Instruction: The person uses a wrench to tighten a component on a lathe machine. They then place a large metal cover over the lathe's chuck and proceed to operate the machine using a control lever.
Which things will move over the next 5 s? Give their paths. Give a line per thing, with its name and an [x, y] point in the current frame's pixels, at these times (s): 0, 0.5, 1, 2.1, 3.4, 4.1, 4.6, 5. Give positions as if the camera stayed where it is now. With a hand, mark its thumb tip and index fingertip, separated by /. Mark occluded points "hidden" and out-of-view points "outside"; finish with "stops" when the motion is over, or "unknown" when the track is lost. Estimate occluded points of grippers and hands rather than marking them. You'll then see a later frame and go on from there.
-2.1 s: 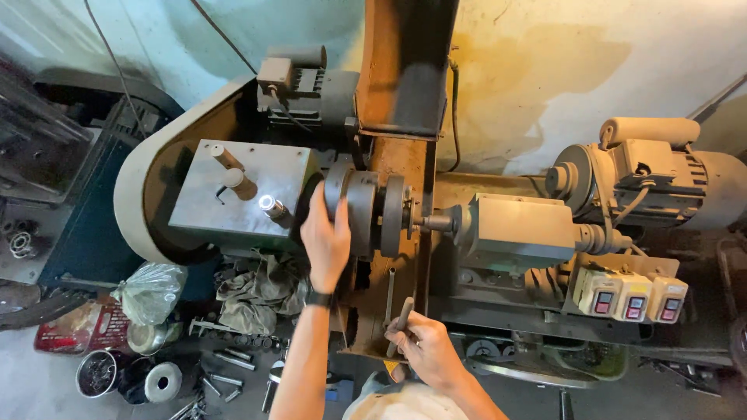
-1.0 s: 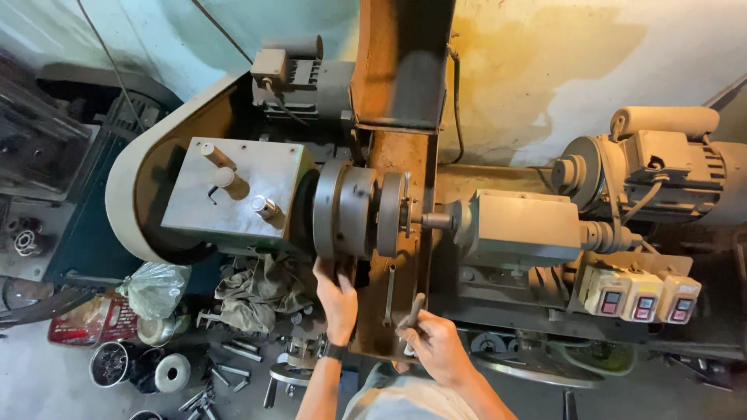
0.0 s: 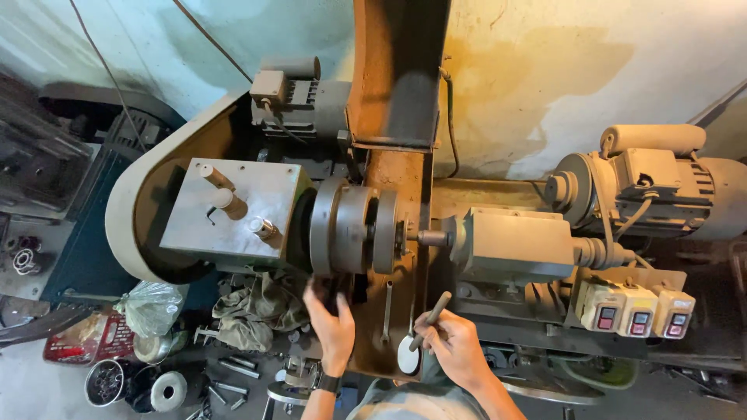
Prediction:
metal rod: [431, 320] [430, 320] [440, 327] [404, 160] [446, 339] [443, 344] [449, 336] [446, 173]
left hand: [342, 293]/[319, 275] [339, 194]/[320, 190] [333, 276]/[298, 265] [341, 179]/[322, 184] [337, 203]/[319, 197] [341, 222]/[311, 196] [331, 277]/[303, 260] [343, 184]/[323, 191]
right hand: [424, 328]/[421, 327] [424, 326]/[418, 321] [434, 329]/[429, 331] [396, 160]/[403, 173] [441, 340]/[431, 334] [439, 344]/[431, 340] [453, 336]/[442, 330] [443, 172]/[432, 169]

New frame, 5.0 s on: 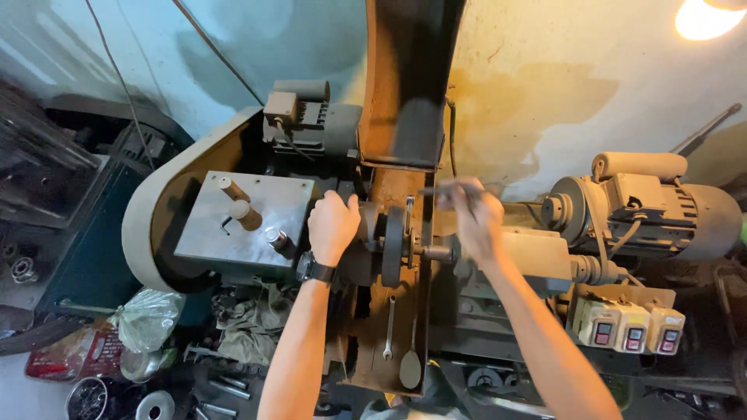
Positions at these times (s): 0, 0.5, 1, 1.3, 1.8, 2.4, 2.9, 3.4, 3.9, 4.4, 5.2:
metal rod: [458, 190] [436, 171] [428, 319] [416, 351] [425, 333] [424, 337] [425, 343] [416, 354] [420, 351] [413, 351] [423, 354]
left hand: [357, 197]/[336, 203] [358, 196]/[338, 205] [349, 225]/[333, 211] [344, 302]/[328, 285] [349, 206]/[332, 200] [343, 263]/[317, 244] [344, 253]/[323, 235] [346, 231]/[325, 209] [355, 194]/[336, 199] [345, 280]/[322, 264] [358, 196]/[340, 200]
right hand: [455, 189]/[445, 185] [434, 166]/[430, 169] [426, 318]/[418, 318] [412, 348]/[407, 349] [423, 330]/[419, 328] [421, 336]/[417, 335] [422, 343]/[418, 342] [413, 350]/[409, 352] [415, 347]/[412, 348] [412, 350]/[408, 351] [419, 350]/[415, 350]

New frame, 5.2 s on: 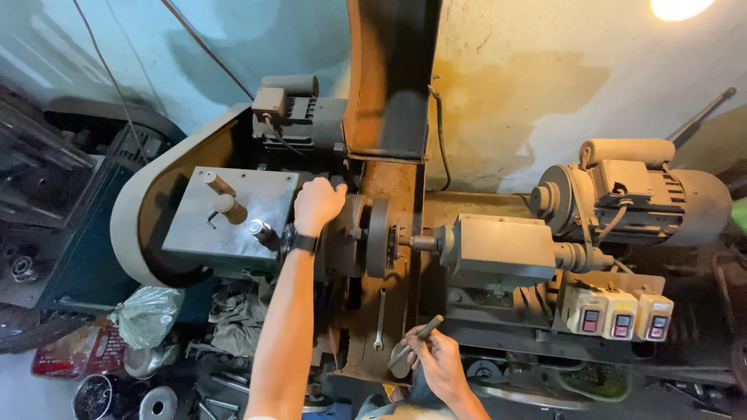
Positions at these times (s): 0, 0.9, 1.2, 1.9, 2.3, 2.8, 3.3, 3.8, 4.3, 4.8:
metal rod: [416, 342] [405, 341] [407, 342] [408, 342] [413, 343] [411, 339] [412, 342] [418, 349] [419, 327] [420, 162]
left hand: [347, 188]/[330, 193] [326, 266]/[300, 250] [345, 190]/[327, 192] [331, 271]/[301, 256] [340, 188]/[323, 196] [331, 255]/[310, 236] [333, 223]/[314, 202] [333, 234]/[314, 216] [337, 193]/[321, 194] [339, 189]/[323, 199]
right hand: [411, 337]/[408, 338] [402, 338]/[399, 341] [404, 338]/[400, 341] [405, 341]/[401, 343] [409, 340]/[406, 343] [408, 336]/[405, 337] [408, 339]/[405, 341] [414, 345]/[412, 349] [418, 325]/[411, 327] [416, 156]/[414, 159]

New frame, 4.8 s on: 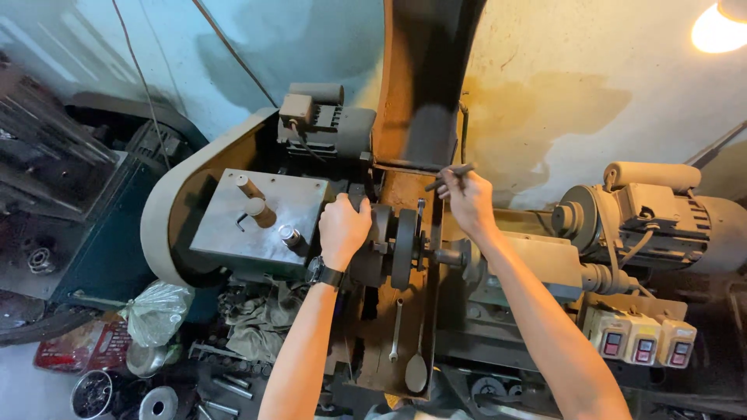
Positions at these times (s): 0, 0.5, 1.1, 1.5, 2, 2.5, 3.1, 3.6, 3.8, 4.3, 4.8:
metal rod: [449, 177] [476, 203] [420, 346] [426, 347] [425, 354] [432, 351] [427, 350] [429, 357] [423, 359] [411, 340] [414, 340]
left hand: [366, 199]/[348, 207] [365, 198]/[345, 206] [353, 305]/[333, 286] [367, 205]/[348, 197] [356, 323]/[333, 303] [360, 218]/[344, 208] [362, 230]/[346, 207] [357, 227]/[342, 211] [352, 295]/[331, 277] [359, 238]/[344, 220] [364, 200]/[349, 199]
right hand: [446, 172]/[443, 175] [489, 196]/[477, 197] [420, 342]/[413, 347] [424, 343]/[418, 347] [424, 349]/[419, 353] [431, 347]/[424, 350] [420, 350]/[415, 343] [419, 357]/[415, 352] [414, 359]/[413, 347] [413, 354]/[400, 343] [412, 354]/[400, 342]

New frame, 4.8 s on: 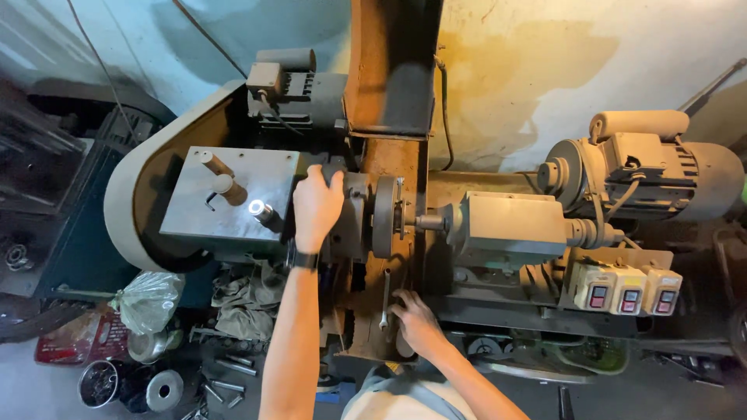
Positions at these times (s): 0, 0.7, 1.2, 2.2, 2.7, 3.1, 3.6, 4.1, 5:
metal rod: [405, 309] [487, 253] [403, 149] [418, 294] [412, 321] [413, 325] [405, 308] [415, 324] [413, 139]
left hand: [340, 172]/[325, 173] [342, 201]/[318, 179] [342, 167]/[322, 178] [335, 261]/[312, 244] [350, 166]/[324, 156] [333, 248]/[310, 230] [336, 190]/[311, 168] [330, 203]/[312, 187] [337, 169]/[319, 181]
right hand: [404, 322]/[391, 312] [492, 254]/[477, 242] [392, 145]/[401, 157] [415, 294]/[412, 295] [407, 316]/[400, 306] [410, 323]/[401, 310] [400, 321]/[386, 310] [410, 322]/[401, 311] [408, 134]/[407, 139]

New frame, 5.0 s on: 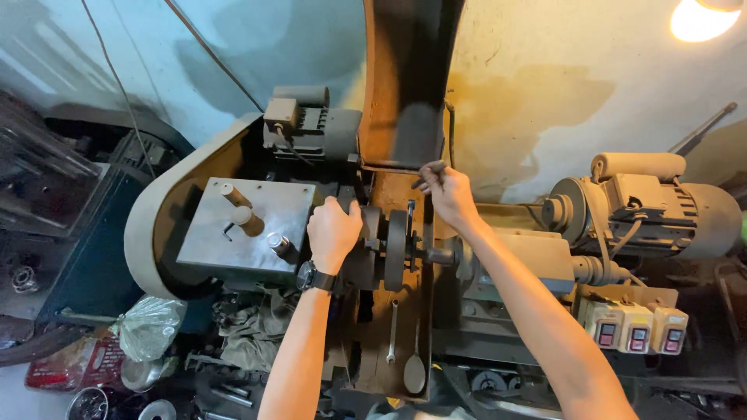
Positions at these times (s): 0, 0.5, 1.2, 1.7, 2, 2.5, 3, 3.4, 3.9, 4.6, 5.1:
metal rod: [430, 175] [479, 214] [426, 354] [427, 363] [429, 376] [441, 377] [455, 357] [460, 186] [418, 186] [438, 326] [433, 347]
left hand: [356, 201]/[337, 212] [355, 203]/[336, 209] [341, 283]/[314, 268] [352, 253]/[332, 234] [352, 318]/[333, 298] [360, 212]/[342, 206] [350, 283]/[320, 267] [360, 198]/[339, 204] [359, 199]/[340, 207] [353, 237]/[337, 222] [351, 255]/[328, 237]
right hand: [425, 170]/[424, 175] [483, 211]/[473, 207] [417, 353]/[415, 342] [425, 369]/[414, 357] [418, 374]/[416, 360] [427, 379]/[425, 375] [450, 361]/[445, 360] [459, 171]/[457, 184] [409, 177]/[415, 187] [439, 317]/[434, 322] [432, 346]/[427, 343]

